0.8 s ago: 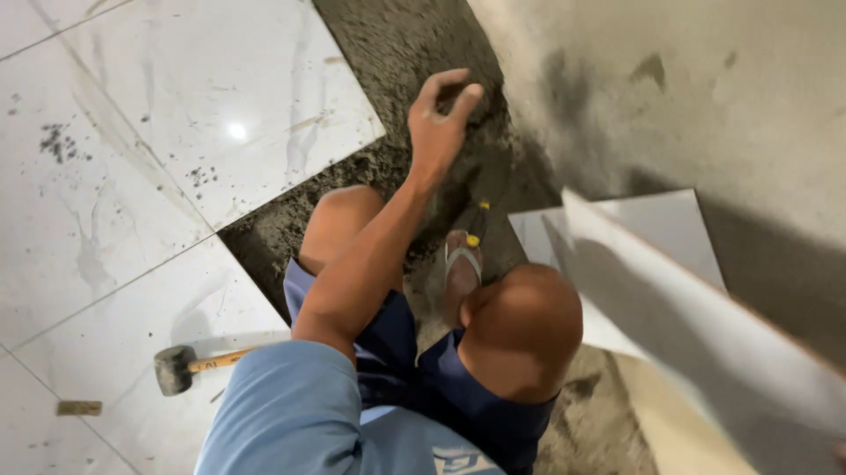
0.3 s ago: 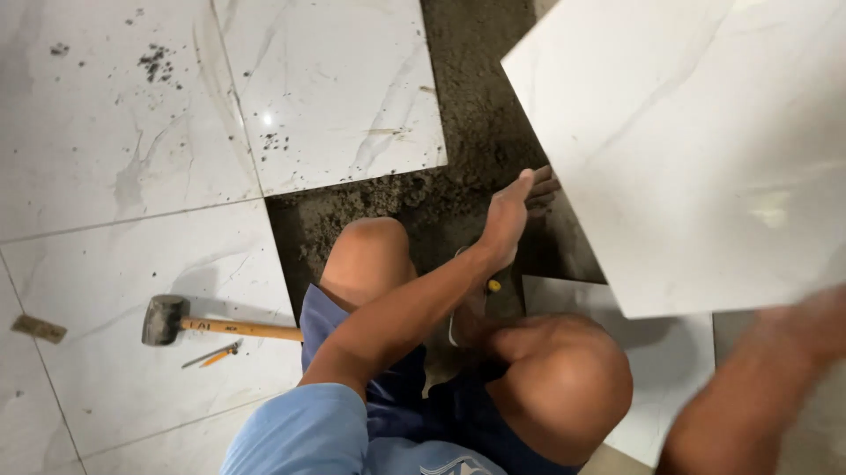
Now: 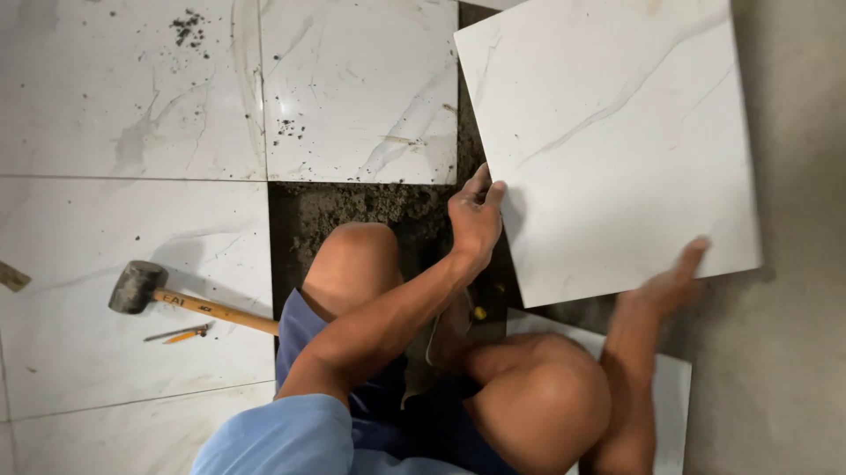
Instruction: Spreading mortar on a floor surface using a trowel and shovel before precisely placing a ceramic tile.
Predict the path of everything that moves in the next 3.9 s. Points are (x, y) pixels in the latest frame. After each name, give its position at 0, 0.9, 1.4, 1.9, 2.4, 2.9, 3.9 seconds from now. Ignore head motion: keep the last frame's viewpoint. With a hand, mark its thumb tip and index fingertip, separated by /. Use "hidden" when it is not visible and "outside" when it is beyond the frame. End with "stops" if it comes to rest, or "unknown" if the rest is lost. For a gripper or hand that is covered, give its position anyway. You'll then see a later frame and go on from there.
white marble-pattern ceramic tile: (611, 139) (520, 127) (511, 105) (509, 102) (515, 98) (515, 90) (513, 111)
left hand: (498, 186)/(486, 169) (467, 142)/(457, 130) (455, 107)/(445, 95) (452, 104)/(442, 94) (453, 106)/(444, 94) (454, 104)/(456, 107) (448, 112)/(457, 111)
right hand: (700, 224)/(698, 232) (582, 184)/(552, 204) (576, 158)/(541, 177) (568, 160)/(536, 179) (570, 151)/(540, 176) (566, 152)/(540, 175) (535, 167)/(526, 188)

